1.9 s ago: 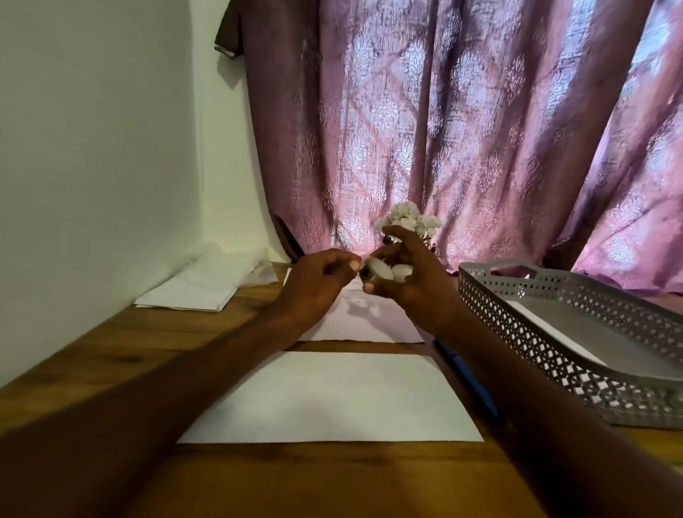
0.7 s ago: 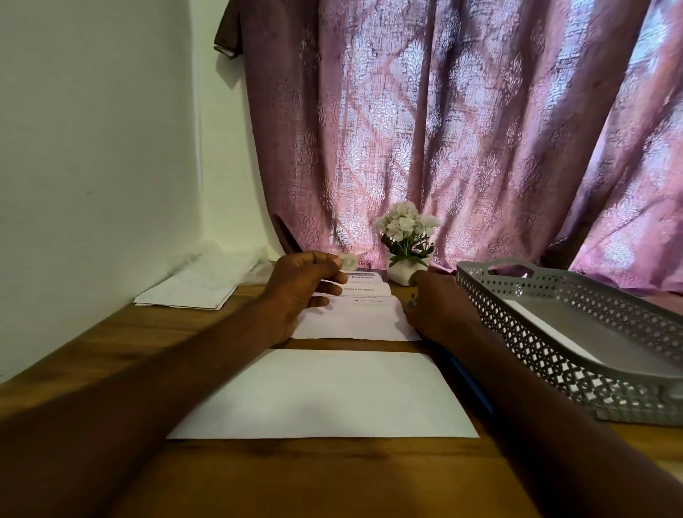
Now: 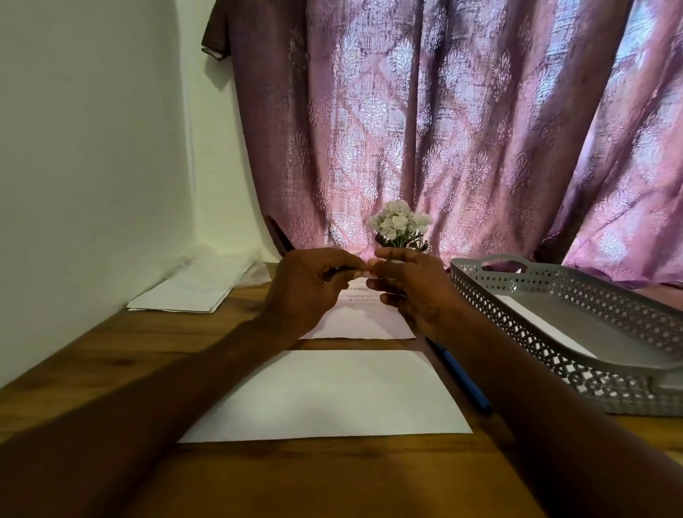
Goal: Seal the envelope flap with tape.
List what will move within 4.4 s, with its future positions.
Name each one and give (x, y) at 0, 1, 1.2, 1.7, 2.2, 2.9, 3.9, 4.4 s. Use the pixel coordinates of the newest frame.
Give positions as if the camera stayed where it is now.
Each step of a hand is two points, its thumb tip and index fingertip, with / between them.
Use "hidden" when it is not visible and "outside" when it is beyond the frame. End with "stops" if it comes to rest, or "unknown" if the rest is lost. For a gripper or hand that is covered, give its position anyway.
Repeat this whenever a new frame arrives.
stamp-like piece of tape: (364, 270) (356, 278) (357, 278) (358, 280) (359, 283) (345, 271) (348, 266) (359, 275)
left hand: (355, 271)/(362, 259) (351, 272)/(351, 274) (351, 272)/(350, 275) (354, 271)/(353, 275) (354, 273)/(356, 277) (337, 266)/(339, 269) (340, 265)/(344, 269) (362, 282)/(361, 278)
right hand: (372, 260)/(374, 257) (360, 274)/(371, 256) (359, 272)/(386, 261) (363, 272)/(398, 265) (361, 273)/(401, 270) (364, 257)/(370, 280) (372, 252)/(371, 270) (365, 281)/(371, 261)

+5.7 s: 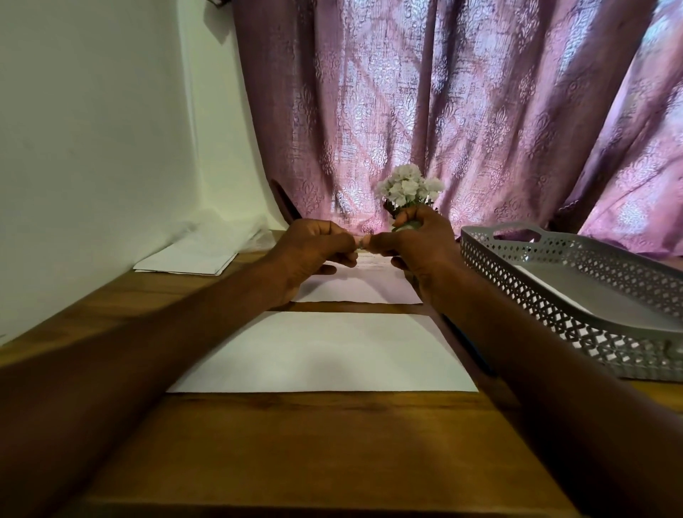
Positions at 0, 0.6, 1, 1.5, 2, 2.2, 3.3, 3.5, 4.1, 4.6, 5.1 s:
stamp-like piece of tape: (360, 242) (364, 236) (379, 264) (402, 310) (403, 310) (405, 313) (405, 319) (407, 319) (409, 317) (408, 321) (405, 322)
white envelope: (333, 351) (333, 351) (333, 351) (309, 346) (313, 342) stops
left hand: (351, 239)/(353, 244) (354, 239)/(355, 241) (374, 287)/(364, 284) (358, 319)/(376, 310) (360, 314)/(376, 309) stops
right hand: (376, 248)/(400, 228) (372, 238)/(370, 238) (381, 256)/(386, 261) (401, 301)/(400, 298) (407, 302)/(403, 302) (409, 303)/(403, 305) (409, 316)/(402, 311) (412, 314)/(404, 312) (408, 309)/(405, 310) (407, 317)/(404, 314) (404, 323)/(406, 314)

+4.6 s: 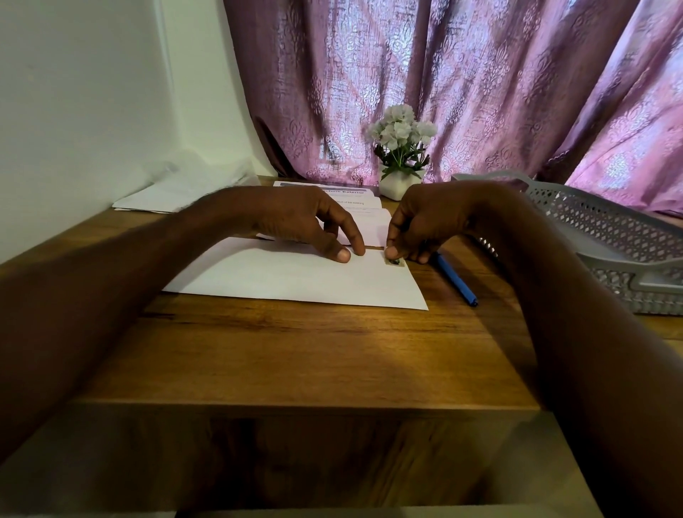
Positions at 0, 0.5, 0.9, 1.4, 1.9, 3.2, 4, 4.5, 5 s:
left hand: (351, 253)/(364, 248) (352, 254)/(367, 248) (355, 259)/(387, 246) (354, 257)/(383, 248) (353, 256)/(388, 242) (356, 256)/(388, 244) (356, 258)/(367, 252) (347, 205)/(326, 216) (227, 245)/(163, 217)
right hand: (395, 258)/(392, 255) (391, 263)/(393, 254) (392, 263)/(389, 247) (400, 253)/(394, 248) (395, 252)/(394, 247) (407, 259)/(396, 248) (403, 240)/(394, 237) (346, 198)/(345, 198) (320, 258)/(316, 237)

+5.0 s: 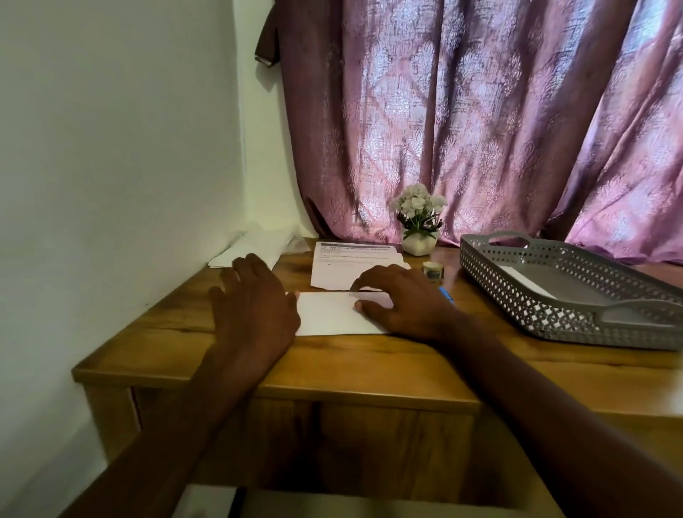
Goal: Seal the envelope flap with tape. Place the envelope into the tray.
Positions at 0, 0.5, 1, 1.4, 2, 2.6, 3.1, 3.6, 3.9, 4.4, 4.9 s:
white envelope: (334, 313) (327, 314) (330, 289) (380, 226) (527, 217) (528, 286) (524, 286) stops
printed sheet of paper: (356, 264) (356, 264) (356, 264) (356, 264) (356, 264) (356, 264) (356, 264) (356, 264) (356, 264) (346, 249) (345, 261)
left hand: (294, 294)/(251, 274) (296, 303)/(266, 285) (277, 280)/(264, 256) (293, 223)/(289, 198) (456, 161)/(455, 149) (482, 235)/(479, 213) (481, 250)/(471, 252) (477, 236)/(468, 235) (432, 237)/(425, 241) (352, 263)/(348, 254) (328, 256)/(318, 253)
right hand: (358, 303)/(354, 288) (361, 312)/(354, 287) (368, 287)/(366, 248) (423, 212)/(416, 192) (553, 218)/(552, 206) (552, 294)/(560, 291) (531, 291)/(546, 293) (545, 268)/(549, 266) (466, 216)/(464, 225) (352, 260)/(363, 273) (357, 274)/(357, 275)

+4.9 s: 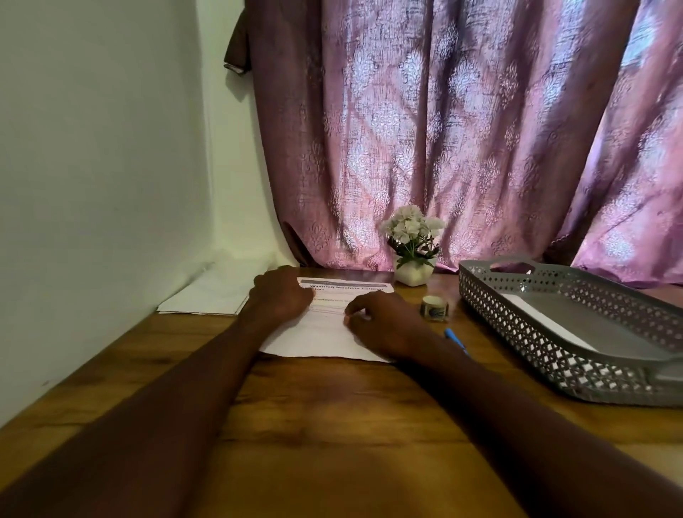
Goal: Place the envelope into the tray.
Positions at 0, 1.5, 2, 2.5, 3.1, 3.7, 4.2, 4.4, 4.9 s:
printed sheet of paper: (333, 314) (340, 317) (346, 323) (339, 321) (343, 321) (336, 324) (344, 314) (335, 318) (343, 314)
left hand: (311, 290)/(299, 286) (257, 241)/(272, 262) (303, 265)/(302, 265) (289, 261)/(296, 260) (274, 243)/(295, 257) (290, 261)/(292, 249) (303, 270)/(300, 263) (297, 271)/(293, 260) (296, 284)/(294, 268)
right hand: (346, 314)/(346, 315) (382, 274)/(390, 261) (390, 269)/(389, 269) (391, 272)/(391, 274) (397, 283)/(392, 266) (393, 260)/(387, 267) (371, 296)/(372, 279) (373, 287)/(374, 278) (386, 287)/(389, 276)

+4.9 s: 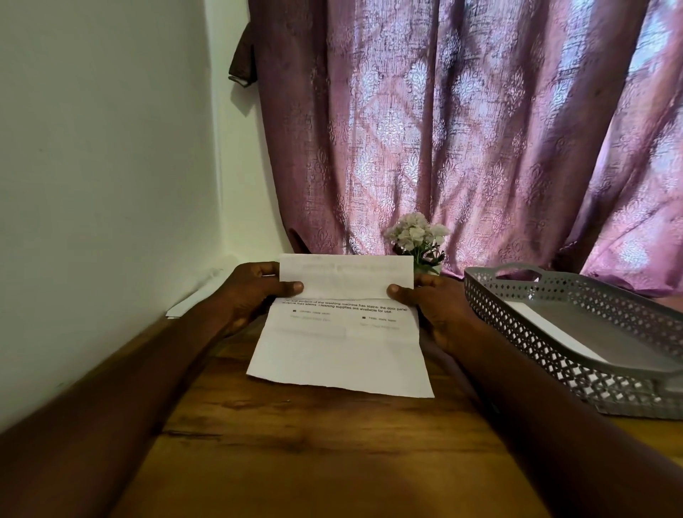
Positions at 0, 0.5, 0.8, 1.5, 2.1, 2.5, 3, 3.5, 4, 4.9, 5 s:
printed sheet of paper: (344, 320) (344, 313) (343, 315) (339, 318) (343, 299) (347, 288) (346, 290) (343, 299) (349, 327) (339, 338) (339, 338)
left hand: (300, 291)/(298, 274) (281, 245)/(290, 268) (302, 290)/(302, 277) (271, 267)/(298, 272) (304, 287)/(304, 275) (305, 285)/(301, 276) (293, 288)/(296, 275) (289, 278)/(295, 280) (332, 298)/(321, 269) (334, 325)/(337, 303) (326, 328)/(333, 309)
right hand: (388, 294)/(392, 283) (396, 294)/(397, 279) (395, 295)/(396, 279) (402, 290)/(394, 282) (386, 287)/(395, 271) (387, 294)/(395, 279) (399, 297)/(397, 279) (406, 294)/(394, 286) (392, 317)/(374, 303) (346, 321)/(348, 306) (349, 322)/(350, 306)

